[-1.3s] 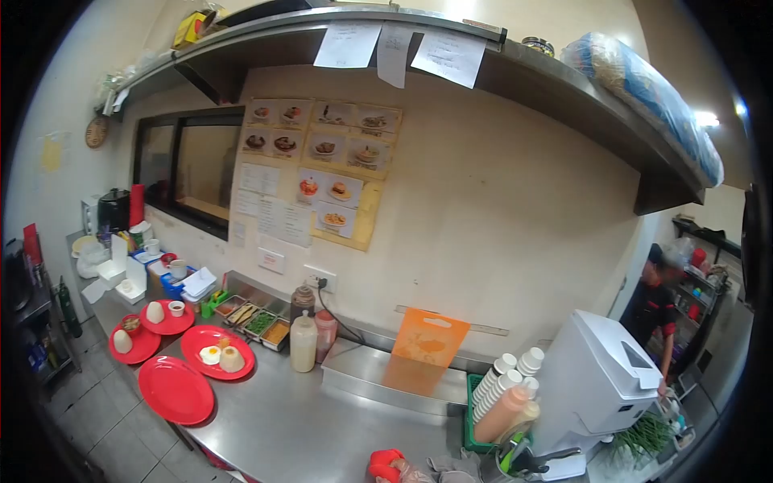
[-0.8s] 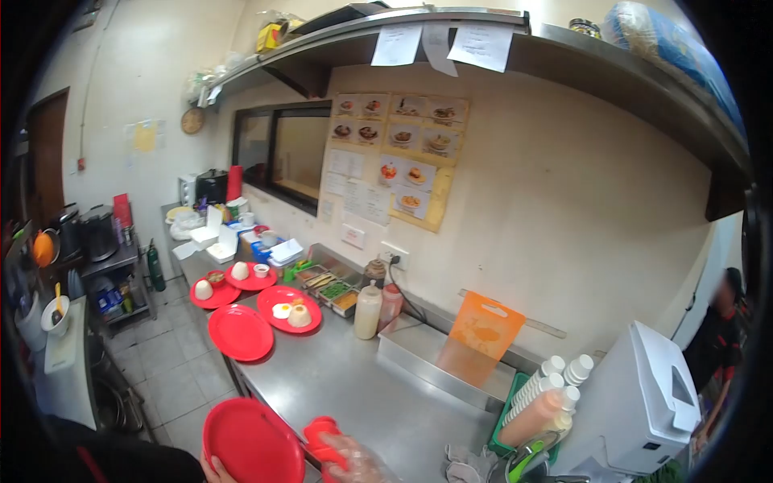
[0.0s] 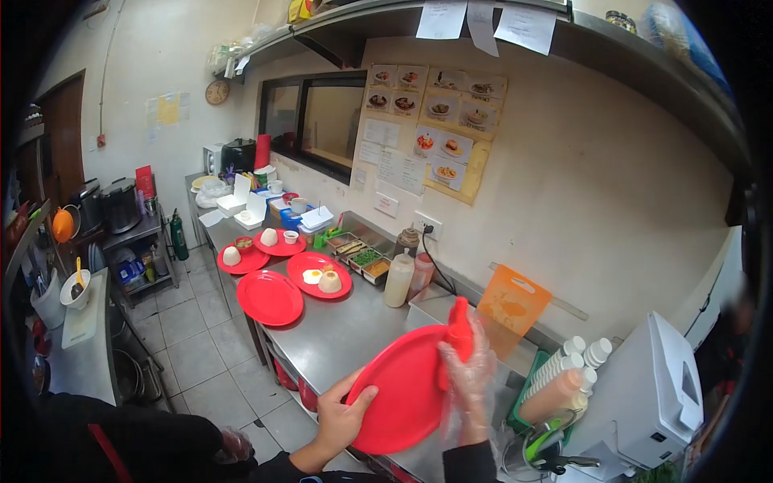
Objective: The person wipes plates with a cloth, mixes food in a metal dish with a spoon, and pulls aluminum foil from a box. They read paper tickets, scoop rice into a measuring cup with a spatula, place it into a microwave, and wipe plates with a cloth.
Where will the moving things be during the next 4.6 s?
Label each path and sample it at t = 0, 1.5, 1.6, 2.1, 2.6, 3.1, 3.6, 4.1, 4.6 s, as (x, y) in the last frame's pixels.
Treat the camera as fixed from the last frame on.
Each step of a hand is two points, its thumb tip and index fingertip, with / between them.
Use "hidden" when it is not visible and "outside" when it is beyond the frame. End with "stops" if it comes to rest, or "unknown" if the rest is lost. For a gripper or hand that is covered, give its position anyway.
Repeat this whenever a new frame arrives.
red cloth: (458, 338) (367, 369) (397, 357) (406, 408) (439, 414) (432, 406) (425, 425) (348, 389) (407, 426)
red plate: (401, 389) (361, 340) (347, 340) (368, 356) (361, 320) stops
red plate: hidden hidden hidden hidden hidden hidden hidden (274, 417) (345, 298)
left hand: (374, 386)/(370, 369) (312, 342)/(319, 335) (302, 339)/(310, 334) (330, 354)/(330, 353) (329, 324)/(316, 322) (354, 419)/(361, 417) (343, 414)/(342, 411) (232, 417)/(229, 409) (325, 283)/(320, 275)
right hand: (440, 347)/(467, 318) (356, 392)/(354, 367) (384, 384)/(387, 362) (423, 386)/(411, 376) (465, 412)/(456, 403) (441, 409)/(449, 396) (434, 431)/(441, 416) (360, 396)/(360, 376) (417, 431)/(421, 415)

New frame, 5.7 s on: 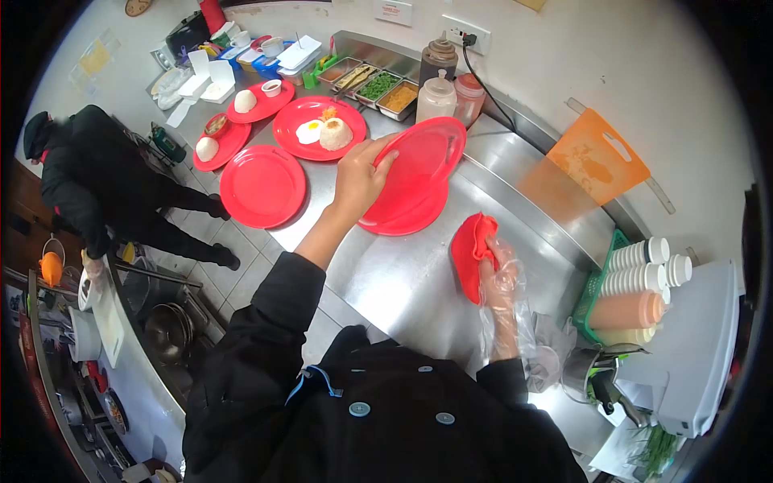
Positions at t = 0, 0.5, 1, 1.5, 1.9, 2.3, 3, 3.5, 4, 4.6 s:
red cloth: (473, 254) (462, 239) (417, 198) (389, 205) (396, 227) (374, 215) (442, 202) (379, 269) (430, 297) (486, 327)
red plate: (405, 213) (405, 213) (405, 213) (405, 213) (405, 213) hidden hidden hidden hidden (398, 187)
red plate: (411, 169) (399, 165) (302, 190) (287, 205) (244, 205) (341, 117) (316, 220) (328, 188) (372, 229) (445, 309)
left hand: (394, 154)/(394, 137) (393, 164)/(393, 145) (292, 177)/(306, 169) (291, 185)/(299, 175) (287, 197)/(286, 177) (348, 205)/(346, 183) (308, 176)/(315, 166) (293, 191)/(282, 179) (328, 208)/(331, 192) (362, 207)/(352, 202)
right hand: (486, 262)/(488, 240) (476, 255)/(481, 226) (382, 225)/(391, 190) (365, 215)/(375, 180) (404, 193)/(408, 177) (386, 183)/(390, 172) (422, 180)/(441, 150) (386, 244)/(395, 230) (417, 245)/(423, 228) (474, 354)/(515, 322)

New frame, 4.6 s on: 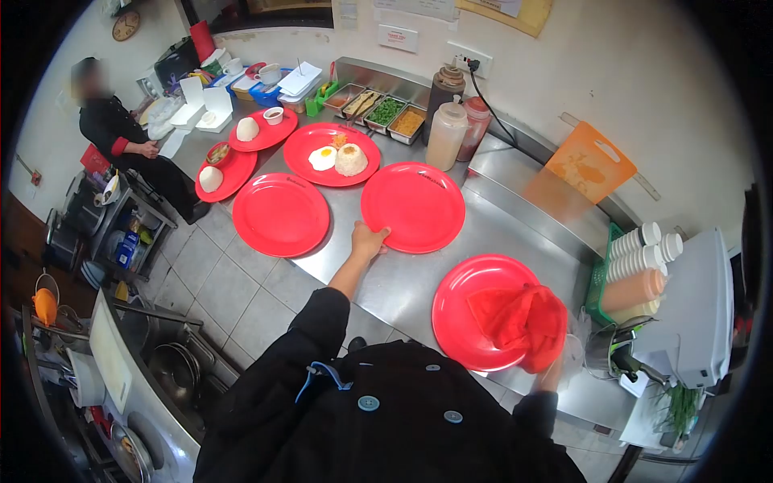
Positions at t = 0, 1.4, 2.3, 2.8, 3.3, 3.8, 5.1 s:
red cloth: (525, 321) (370, 250) (355, 249) (340, 203) (354, 256) (384, 229) (376, 316)
red plate: (413, 208) (321, 218) (329, 226) (355, 239) (317, 185) (341, 173) (350, 243)
red plate: (488, 312) (432, 246) stops
left hand: (388, 229)/(376, 225) (261, 235)/(265, 219) (255, 231)/(266, 216) (297, 236)/(306, 226) (269, 225)/(255, 222) (301, 205)/(292, 205) (296, 262)/(299, 260)
right hand: (521, 345)/(547, 312) (364, 247)/(353, 214) (358, 272)/(348, 249) (341, 205)/(340, 183) (365, 229)/(365, 220) (404, 199)/(402, 189) (399, 285)/(405, 270)

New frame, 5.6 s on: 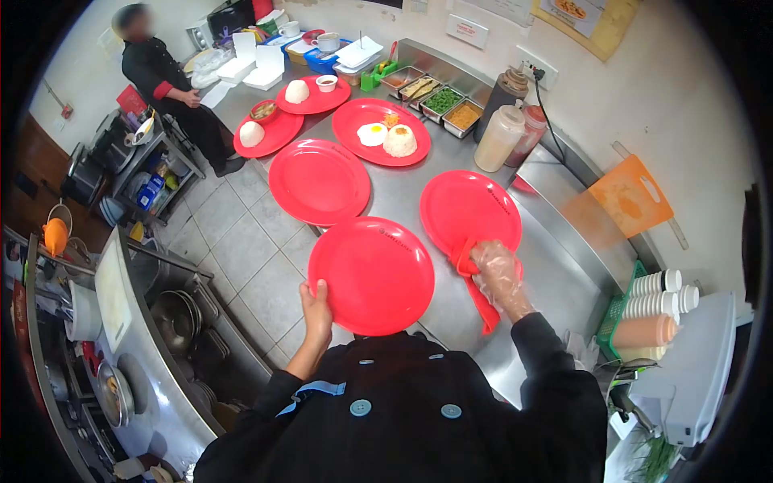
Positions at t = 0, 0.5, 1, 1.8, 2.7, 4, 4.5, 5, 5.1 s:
red cloth: (477, 278) (466, 259) (484, 220) (471, 239) (437, 272) hidden hidden hidden hidden
red plate: (371, 275) (399, 259) (399, 257) (399, 257) (395, 260) (389, 283) hidden hidden hidden
red plate: (470, 217) (457, 198) (453, 194) (456, 193) (457, 201) (457, 201) hidden hidden hidden
left hand: (321, 278)/(319, 277) (357, 273)/(350, 262) (398, 241)/(381, 219) (421, 211)/(408, 196) (349, 276)/(338, 242) (360, 387)/(347, 380) (340, 461)/(337, 458) outside (390, 479)/(391, 478)
right hand: (479, 270)/(474, 257) (468, 254)/(461, 238) (495, 197)/(499, 178) (464, 246)/(457, 231) (402, 288)/(405, 267) (439, 220)/(424, 197) (328, 445)/(310, 447) outside outside

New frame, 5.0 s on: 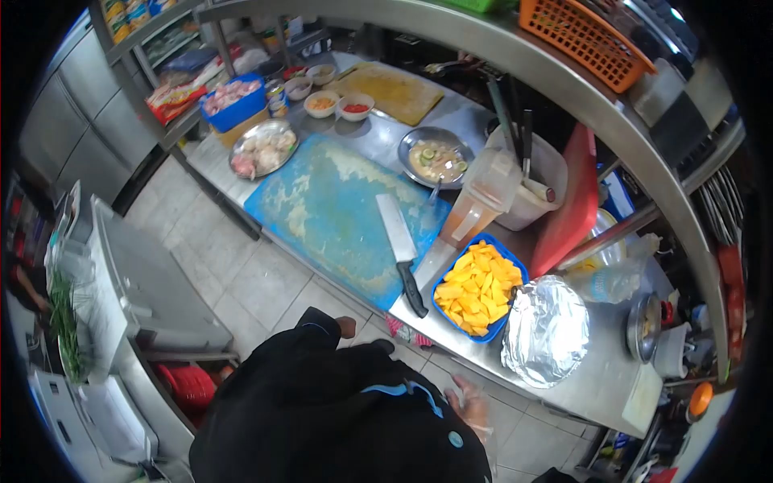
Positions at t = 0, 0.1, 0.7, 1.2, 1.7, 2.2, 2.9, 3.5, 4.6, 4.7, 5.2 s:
round metal dish of sliced vegetables in sauce: (436, 157) (436, 157) (436, 157) (428, 152) (370, 152) (336, 177) stops
metal spoon: (436, 187) (436, 187) (436, 187) (439, 175) (413, 167) (345, 170) (335, 162) (372, 176) (337, 160) (333, 156) (371, 179)
left hand: (348, 336)/(344, 334) (353, 350)/(352, 346) (389, 179)/(391, 175) (397, 155)/(399, 154) (332, 155)/(334, 154) (301, 181)/(305, 178) (299, 174)/(297, 162) (303, 175)/(306, 167) (302, 169)/(304, 157) stops
right hand: (447, 391)/(456, 376) (442, 382)/(446, 367) (416, 206)/(443, 190) (432, 179)/(444, 175) (415, 178)/(418, 175) (352, 173)/(356, 171) (341, 169)/(335, 162) (378, 163)/(378, 167) (339, 156)/(337, 156) (337, 154)/(336, 148) (384, 169)/(385, 164)

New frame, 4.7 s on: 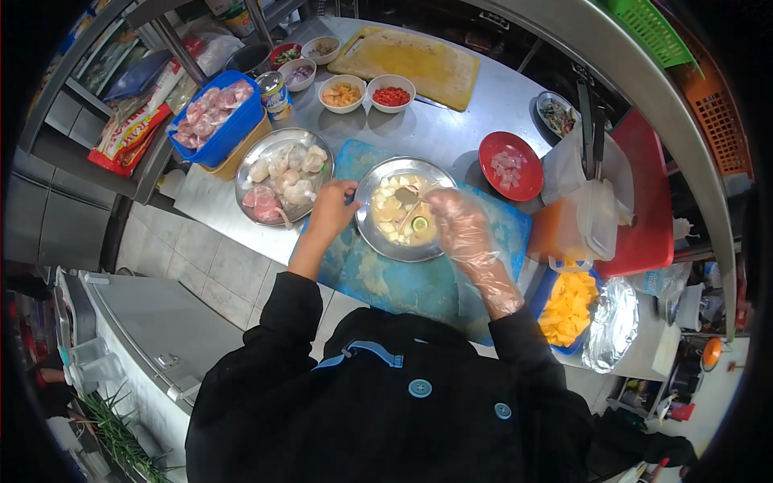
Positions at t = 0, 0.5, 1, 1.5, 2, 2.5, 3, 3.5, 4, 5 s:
metal spoon: (419, 199) (463, 214) (434, 233) (427, 222) (447, 229) (443, 234) (432, 198) (423, 195) (422, 204) (425, 206)
left hand: (359, 205)/(356, 187) (364, 208)/(367, 192) (395, 213)/(400, 202) (355, 205)/(356, 193) unknown
right hand: (436, 206)/(432, 195) (488, 209)/(485, 201) (444, 240)/(437, 234) (437, 234)/(434, 228) (487, 222)/(477, 225) (487, 225)/(476, 229) (453, 203)/(450, 201) (446, 187)/(442, 190) (455, 193)/(447, 197) (458, 194)/(449, 198)

